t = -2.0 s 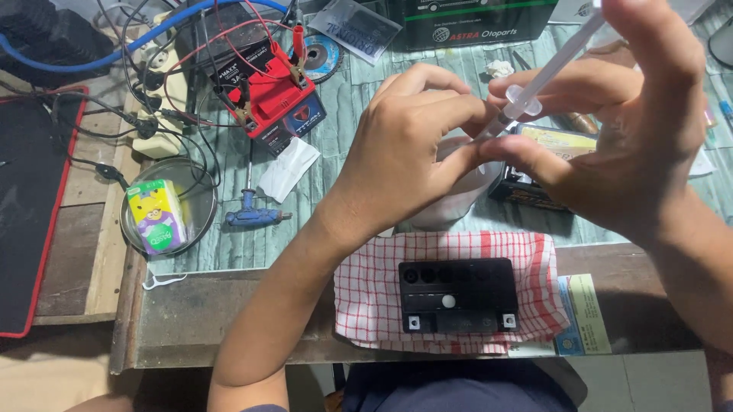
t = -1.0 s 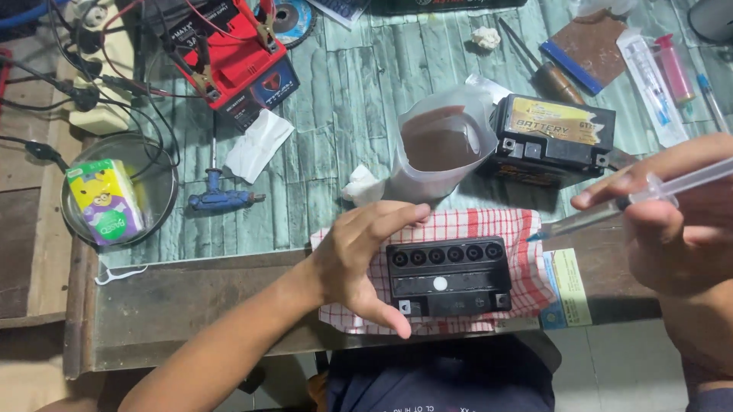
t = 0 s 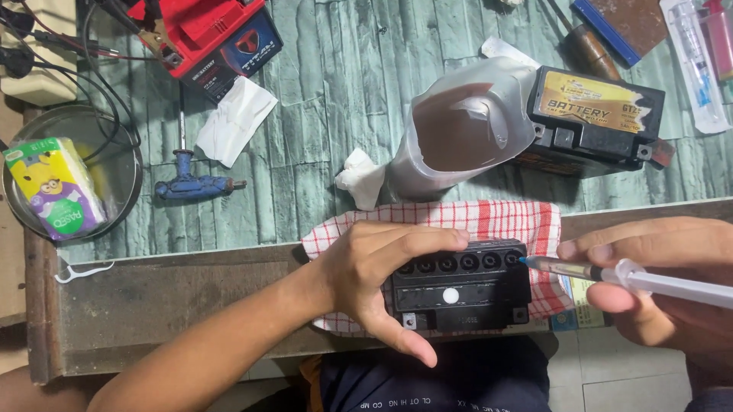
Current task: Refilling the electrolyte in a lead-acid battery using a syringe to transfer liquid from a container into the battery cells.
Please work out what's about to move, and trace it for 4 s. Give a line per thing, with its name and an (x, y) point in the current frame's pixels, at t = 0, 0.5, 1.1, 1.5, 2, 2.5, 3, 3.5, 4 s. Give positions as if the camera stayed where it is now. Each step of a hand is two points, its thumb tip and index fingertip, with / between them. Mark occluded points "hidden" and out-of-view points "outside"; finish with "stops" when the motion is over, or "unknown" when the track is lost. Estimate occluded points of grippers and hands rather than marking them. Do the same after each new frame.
clear plastic syringe with blue tip: (607, 274) (592, 278) (586, 277) (585, 279) (584, 281) (581, 282) (573, 281) (568, 278) (630, 293)
right hand: (614, 263)/(583, 251) (605, 310)/(583, 270) (710, 296)/(577, 264) (684, 294)/(580, 270) (660, 297)/(582, 273) (644, 306)/(587, 276) (581, 302)/(643, 292) (576, 308)/(626, 283) (678, 310)/(641, 267)

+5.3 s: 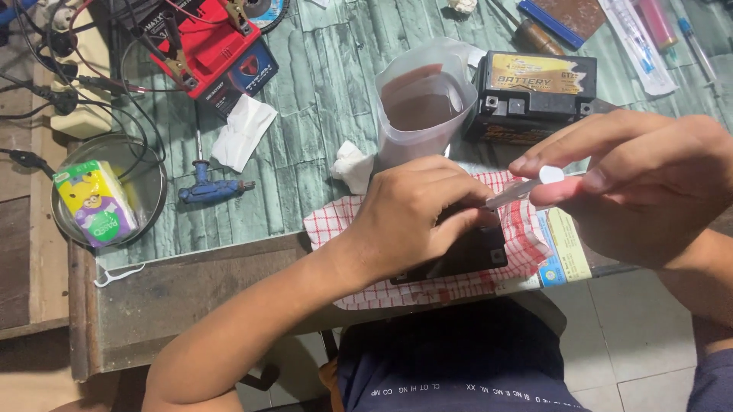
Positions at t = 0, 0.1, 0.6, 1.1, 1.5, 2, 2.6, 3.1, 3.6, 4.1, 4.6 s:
clear plastic syringe with blue tip: (517, 192) (519, 191) (520, 193) (512, 190) (512, 190) (508, 194) (516, 197) (502, 203) (559, 195) (494, 208) (465, 211)
left hand: (483, 212)/(483, 199) (484, 213)/(482, 205) (496, 222)/(488, 206) (492, 251)/(493, 174) (356, 171)/(375, 181) (406, 212)/(415, 208) (405, 219)/(415, 216) (402, 220)/(415, 218) (402, 219)/(415, 218) (404, 219)/(415, 216) (461, 230)/(461, 203)
right hand: (538, 195)/(599, 188) (549, 181)/(591, 190) (604, 161)/(670, 158) (706, 168)/(639, 75) (659, 38)/(608, 48) (502, 227)/(565, 130) (534, 212)/(520, 182) (520, 207)/(537, 187) (602, 196)/(618, 174) (521, 215)/(533, 191) (485, 217)/(495, 197)

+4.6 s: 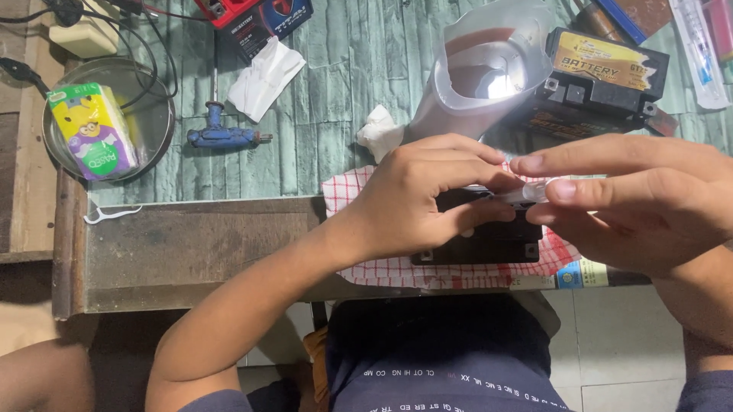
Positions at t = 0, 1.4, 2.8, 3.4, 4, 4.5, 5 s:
clear plastic syringe with blue tip: (523, 196) (536, 189) (533, 180) (523, 187) (561, 167) (541, 172) (530, 178)
left hand: (506, 216)/(513, 187) (498, 206)/(508, 195) (458, 160)/(502, 165) (458, 158)/(504, 163) (452, 160)/(500, 164) stops
right hand: (537, 206)/(560, 184) (639, 169)/(677, 147) (514, 206)/(594, 131) (522, 192)/(553, 168) (568, 176)/(633, 141) (547, 183)/(607, 147) (533, 181)/(590, 149)

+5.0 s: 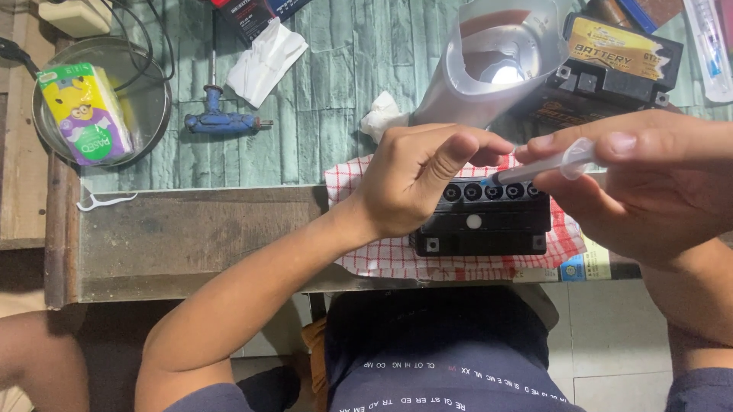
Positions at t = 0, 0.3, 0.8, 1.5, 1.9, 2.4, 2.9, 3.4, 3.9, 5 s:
clear plastic syringe with blue tip: (544, 167) (503, 178) (510, 177) (514, 171) (516, 175) (516, 177) (516, 177) (516, 177) (515, 176) (507, 178)
left hand: (467, 146)/(510, 152) (475, 173)/(506, 152) (508, 204)/(498, 186) (498, 204)/(484, 186) (499, 211)/(490, 190) (392, 129)/(468, 123) (375, 111)/(458, 116) (377, 112)/(459, 119) (387, 116)/(462, 123) (386, 120)/(467, 131)
right hand: (545, 171)/(608, 137) (499, 190)/(539, 164) (516, 198)/(553, 172) (575, 138)/(621, 146) (605, 149)/(663, 93) outside/(644, 26) outside/(641, 38) (721, 93)/(688, 25) (492, 197)/(650, 128) (497, 185)/(543, 155)

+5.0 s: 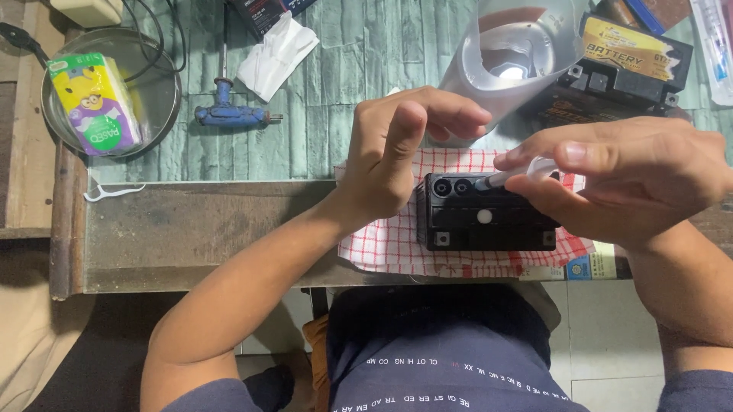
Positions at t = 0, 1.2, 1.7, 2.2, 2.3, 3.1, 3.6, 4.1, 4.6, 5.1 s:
clear plastic syringe with blue tip: (521, 174) (586, 155) (497, 172) (493, 176) (494, 174) (507, 163) (518, 168) (518, 168) (509, 166) (511, 174)
left hand: (408, 110)/(482, 126) (411, 115)/(481, 129) (418, 115)/(479, 137) (501, 213)/(495, 124) (501, 207)/(497, 117) (484, 191)/(501, 170) (468, 189)/(498, 110) (336, 66)/(443, 26) (355, 80)/(460, 44) (363, 93)/(466, 60)
right hand: (509, 181)/(559, 150) (602, 159)/(660, 130) (501, 179)/(529, 152) (505, 174)/(519, 161) (502, 171)/(520, 163) (592, 121)/(673, 123) (660, 177)/(672, 38) outside/(655, 32) (504, 196)/(503, 139) (506, 176)/(594, 133)

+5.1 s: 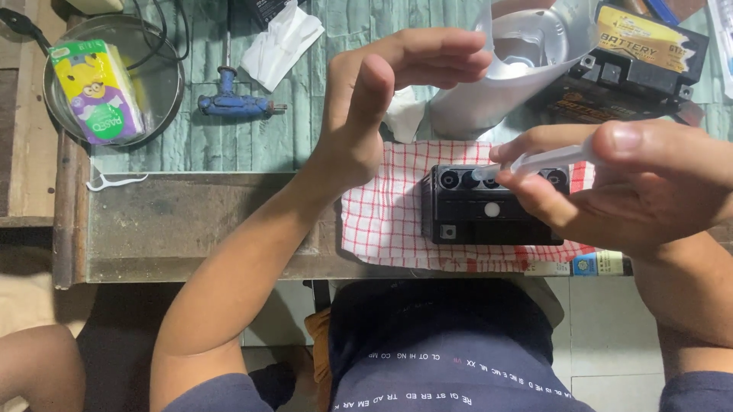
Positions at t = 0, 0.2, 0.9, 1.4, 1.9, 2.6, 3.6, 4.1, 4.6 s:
clear plastic syringe with blue tip: (521, 166) (523, 167) (535, 164) (518, 158) (486, 169) (469, 161) (492, 152) (492, 162) (492, 162)
left hand: (374, 77)/(478, 47) (371, 77)/(480, 49) (361, 79)/(474, 49) (358, 82)/(472, 50) (473, 204)/(475, 155) (484, 193)/(464, 170) (474, 196)/(459, 174) (430, 159)/(470, 102) (358, 50)/(408, 56)
right hand: (515, 168)/(612, 123) (518, 168)/(574, 139) (538, 168)/(592, 137) (516, 161)/(579, 128) (496, 181)/(521, 141) (472, 190)/(508, 147) (576, 106)/(594, 90) outside/(664, 12) unknown

